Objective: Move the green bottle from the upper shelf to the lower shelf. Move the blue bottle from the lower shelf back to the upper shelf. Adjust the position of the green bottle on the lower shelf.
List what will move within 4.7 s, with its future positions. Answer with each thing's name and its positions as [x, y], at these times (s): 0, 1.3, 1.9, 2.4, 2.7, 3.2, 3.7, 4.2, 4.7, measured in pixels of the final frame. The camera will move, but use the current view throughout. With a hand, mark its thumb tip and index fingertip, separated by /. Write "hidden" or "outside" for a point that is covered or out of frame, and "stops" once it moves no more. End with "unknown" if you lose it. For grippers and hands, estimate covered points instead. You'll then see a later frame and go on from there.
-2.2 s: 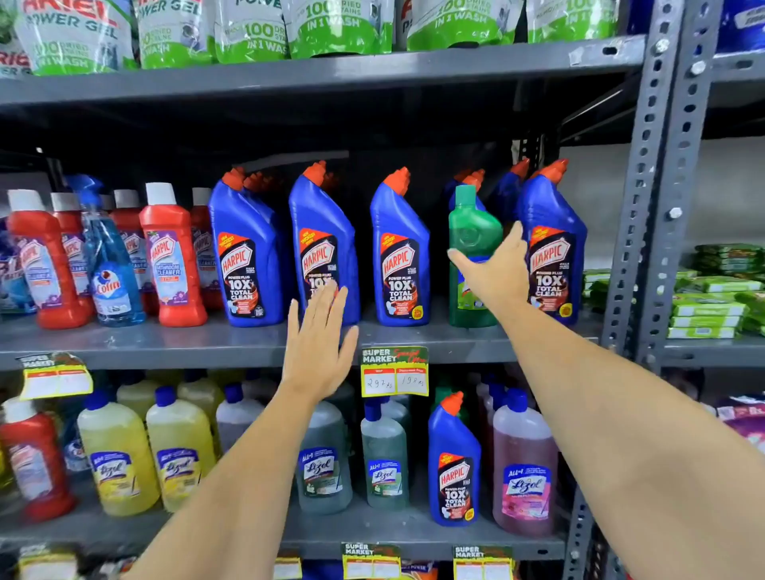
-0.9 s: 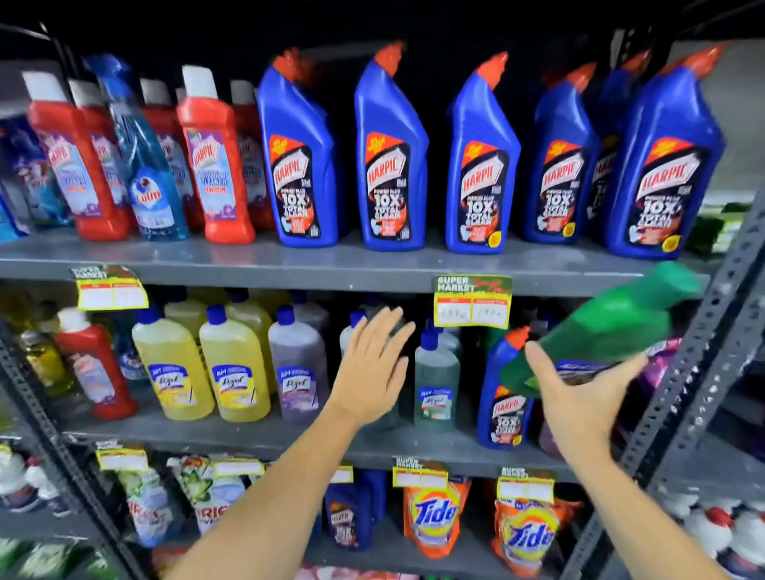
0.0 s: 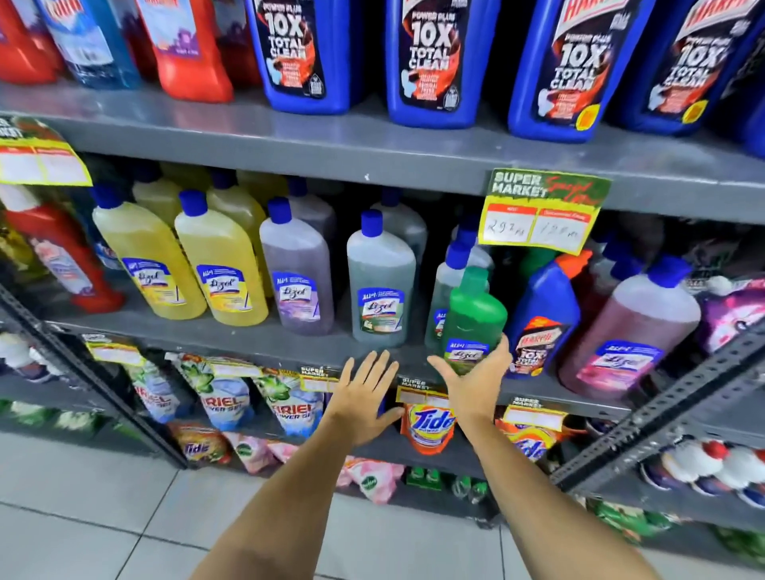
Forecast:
green Lizol bottle: [472, 323] [485, 337] [485, 337] [485, 337] [485, 337] [485, 337] [485, 337] [485, 337] [470, 314]
blue Harpic bottle with orange cap: [543, 321] [700, 330] outside outside outside outside outside [736, 21] [736, 21]
left hand: [401, 406]/[393, 360] [480, 309]/[471, 233] [528, 166]/[502, 143] [519, 166]/[496, 150] [514, 156]/[496, 148] [513, 155]/[496, 148] [506, 160]/[494, 147] [436, 278]/[411, 228] [423, 404]/[402, 379]
right hand: [429, 357]/[493, 330] [600, 368]/[674, 327] [694, 31]/outside [635, 117]/outside [646, 110]/outside [634, 104]/outside [640, 102]/outside [530, 303]/[560, 265] [435, 337]/[496, 301]

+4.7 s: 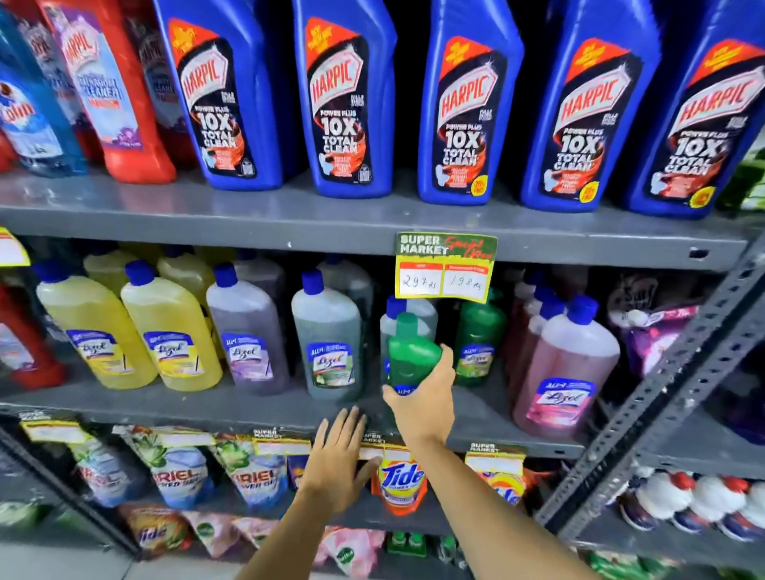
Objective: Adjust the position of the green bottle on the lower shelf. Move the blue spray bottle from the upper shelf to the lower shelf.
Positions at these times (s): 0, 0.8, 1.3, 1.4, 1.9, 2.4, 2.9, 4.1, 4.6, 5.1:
green Lizol bottle: [412, 362] [485, 371] [479, 363] [480, 361] [477, 367] [477, 367] hidden hidden hidden hidden
blue Colin spray bottle: [21, 108] [21, 108] [21, 108] [21, 108] [21, 108] [21, 108] [21, 108] outside outside [69, 337]
left hand: [377, 460]/[358, 434] [379, 456]/[363, 412] [381, 458]/[362, 412] [383, 459]/[363, 414] [341, 456]/[326, 408] [80, 359]/[70, 307] outside outside outside [30, 423]/[55, 390]
right hand: [383, 387]/[439, 347] [450, 392]/[508, 354] [448, 381]/[499, 340] [447, 380]/[500, 340] [453, 421]/[504, 403] [169, 260]/[196, 190] outside outside outside [74, 369]/[94, 333]

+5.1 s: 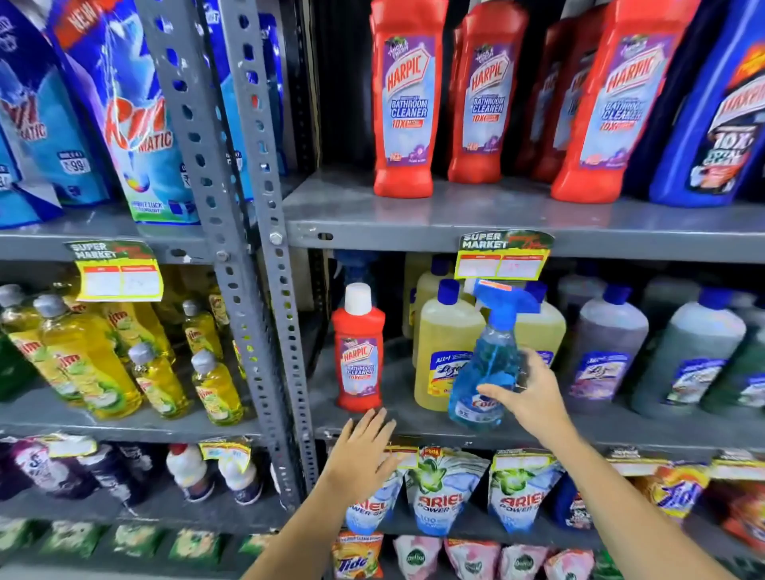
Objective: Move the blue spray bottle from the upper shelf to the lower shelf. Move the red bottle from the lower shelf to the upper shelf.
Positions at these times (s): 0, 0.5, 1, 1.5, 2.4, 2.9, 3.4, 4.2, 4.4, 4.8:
blue Colin spray bottle: [491, 360] [479, 369] stops
red Harpic bottle with white cap: [357, 350] [357, 350] [357, 350] [359, 350] outside [510, 83] [504, 85] [497, 87] stops
left hand: [398, 450]/[392, 415] [396, 455]/[390, 417] [396, 456]/[390, 417] [395, 460]/[389, 418] [415, 280]/[416, 236] [432, 257]/[406, 208] stops
right hand: [480, 393]/[499, 356] [473, 392]/[483, 352] [489, 381]/[518, 356] [350, 369]/[378, 336] [502, 48]/[529, 4] [504, 96]/[523, 75] [464, 209]/[503, 147] [472, 197]/[488, 154] stops

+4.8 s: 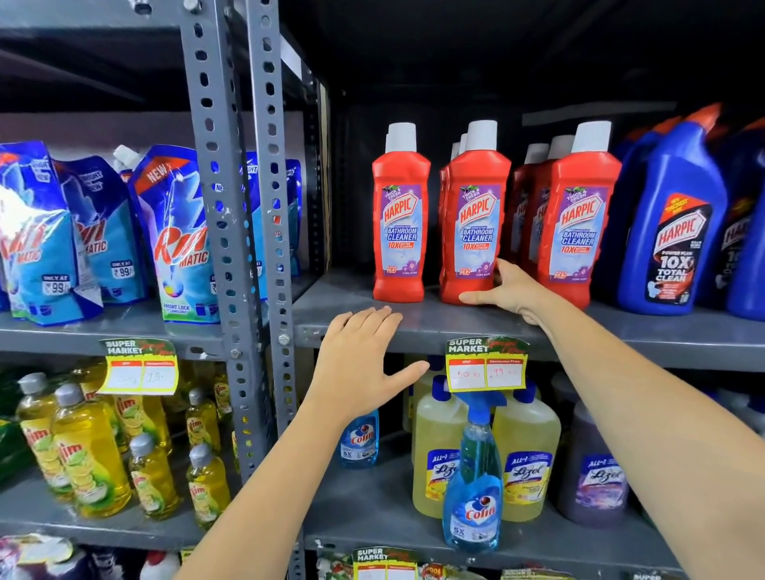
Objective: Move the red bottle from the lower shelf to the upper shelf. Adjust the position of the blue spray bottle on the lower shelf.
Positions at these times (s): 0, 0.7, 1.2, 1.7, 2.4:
blue Colin spray bottle: [475, 475] [475, 475] [447, 468] [372, 441] [353, 439]
left hand: [423, 358]/[398, 312] [368, 566]/[358, 505] outside/[354, 520] stops
right hand: [458, 300]/[470, 268] [498, 504]/[510, 473] [447, 521]/[462, 492] [371, 485]/[391, 466] [355, 484]/[371, 454]

